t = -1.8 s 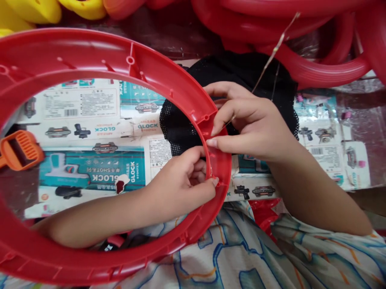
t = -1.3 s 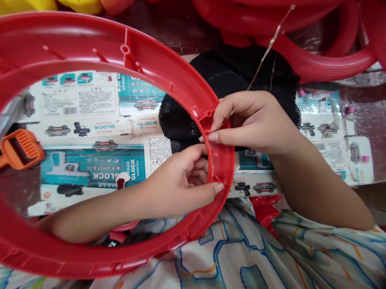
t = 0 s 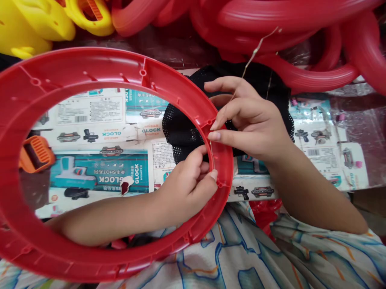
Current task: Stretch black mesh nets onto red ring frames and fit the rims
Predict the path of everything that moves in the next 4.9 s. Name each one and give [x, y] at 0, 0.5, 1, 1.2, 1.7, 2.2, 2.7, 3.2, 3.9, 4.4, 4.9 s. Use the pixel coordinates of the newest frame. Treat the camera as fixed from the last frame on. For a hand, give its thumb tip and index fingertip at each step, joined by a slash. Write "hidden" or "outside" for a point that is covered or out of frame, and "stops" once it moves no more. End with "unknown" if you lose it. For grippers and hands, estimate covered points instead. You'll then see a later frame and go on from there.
red plastic ring frame: [109, 163] [102, 163] [114, 160] [120, 161] [120, 170] [117, 172] [119, 166] [118, 169] [126, 202] [88, 147] [99, 152]
thin wire light string: [244, 74] [229, 80] [228, 82] [227, 89] [215, 91] [206, 100] [201, 103] [213, 104] [210, 89] [223, 94] [254, 86]
left hand: [218, 170]/[222, 153] [218, 166]/[197, 148] [221, 174]/[224, 173] [223, 181]/[229, 184] [224, 183]/[230, 186] [227, 182]/[219, 161] [221, 184]/[226, 163] [224, 182]/[225, 162] [225, 184]/[208, 147] [218, 182]/[212, 152] [216, 201]/[218, 163]
right hand: [205, 139]/[211, 132] [204, 123]/[214, 118] [211, 123]/[214, 124] [216, 123]/[218, 128] [214, 129]/[215, 135] [206, 128]/[209, 128] [205, 130]/[209, 129] [217, 141]/[211, 139] [207, 145]/[208, 142] [206, 140]/[208, 138] [211, 152]/[211, 150]

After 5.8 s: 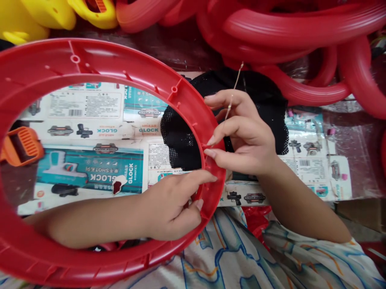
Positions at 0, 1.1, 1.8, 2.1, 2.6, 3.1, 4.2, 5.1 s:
red plastic ring frame: [96, 161] [98, 151] [115, 145] [113, 155] [102, 158] [94, 159] [83, 152] [95, 157]
thin wire light string: [230, 104] [236, 114] [243, 119] [247, 126] [246, 138] [250, 128] [238, 138] [244, 137]
left hand: [198, 199]/[216, 182] [208, 214]/[216, 182] [212, 220]/[221, 183] [208, 226]/[222, 192] [208, 219]/[223, 188] [232, 170]/[220, 146] [208, 181]/[205, 167] [217, 192]/[217, 172]
right hand: [205, 150]/[204, 142] [206, 144]/[218, 133] [207, 141]/[223, 131] [210, 141]/[223, 135] [211, 149]/[220, 146] [216, 143]/[224, 137] [203, 150]/[207, 148] [212, 152]/[216, 154]

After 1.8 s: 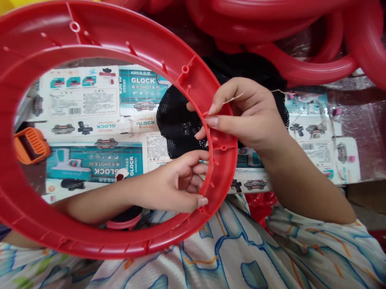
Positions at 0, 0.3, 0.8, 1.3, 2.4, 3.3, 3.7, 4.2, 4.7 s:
red plastic ring frame: [107, 131] [108, 143] [97, 145] [90, 146] [81, 142] [93, 146] [92, 143] [99, 136] [100, 143]
thin wire light string: [235, 98] [241, 107] [240, 118] [245, 108] [234, 122] [240, 120] [240, 120] [239, 120] [236, 120]
left hand: [211, 204]/[219, 168] [207, 209]/[220, 177] [206, 202]/[221, 172] [229, 153]/[216, 131] [206, 168]/[205, 156] [216, 178]/[216, 159] [215, 174]/[215, 158] [215, 163]/[216, 162] [214, 161]/[209, 150]
right hand: [199, 122]/[216, 113] [205, 126]/[216, 118] [206, 134]/[214, 129] [211, 127]/[218, 120] [198, 135]/[202, 133] [208, 138]/[212, 139] [207, 136]/[210, 137] [208, 135]/[210, 137] [203, 138]/[207, 138]

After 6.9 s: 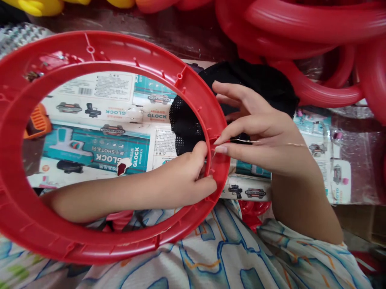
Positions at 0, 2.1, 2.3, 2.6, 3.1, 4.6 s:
red plastic ring frame: [109, 148] [112, 98] [95, 100] [97, 127] [126, 116] [143, 96]
thin wire light string: [250, 142] hidden [201, 60] [201, 44] [193, 5] [180, 157]

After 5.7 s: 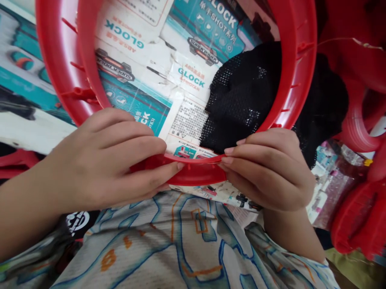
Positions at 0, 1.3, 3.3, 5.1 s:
red plastic ring frame: [180, 44] [179, 50] [179, 66] [195, 76]
thin wire light string: [208, 162] [215, 164] [213, 169] [186, 182]
left hand: [162, 169]/[170, 167] [191, 162]/[179, 167] unknown
right hand: [222, 161]/[222, 162] [233, 162]/[231, 167] [231, 164]/[227, 164] [205, 190]/[203, 193]

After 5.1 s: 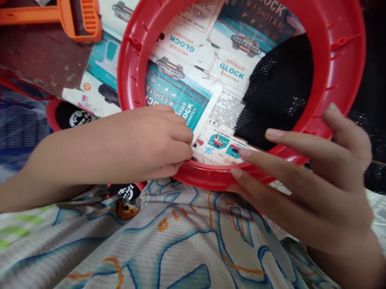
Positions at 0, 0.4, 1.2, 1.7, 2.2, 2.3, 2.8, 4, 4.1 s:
red plastic ring frame: [238, 71] [229, 63] [222, 61] [218, 67] [211, 69] [210, 69] [205, 68] [231, 63] [235, 62]
thin wire light string: [220, 170] [217, 166] [219, 166] [224, 167] [233, 169] [235, 170] [242, 168] [237, 163] [237, 163]
left hand: [185, 156]/[180, 162] [187, 157]/[184, 165] [192, 157]/[192, 163] [203, 159]/[192, 164] [203, 159]/[191, 166] [202, 159]/[190, 167] [202, 166]/[212, 170] [197, 162]/[194, 160] [183, 157]/[190, 157]
right hand: [239, 179]/[237, 181] [225, 175]/[224, 178] [229, 174]/[225, 177] [238, 174]/[232, 173] [240, 167]/[250, 177] [238, 165]/[251, 180] [244, 162]/[256, 176] stops

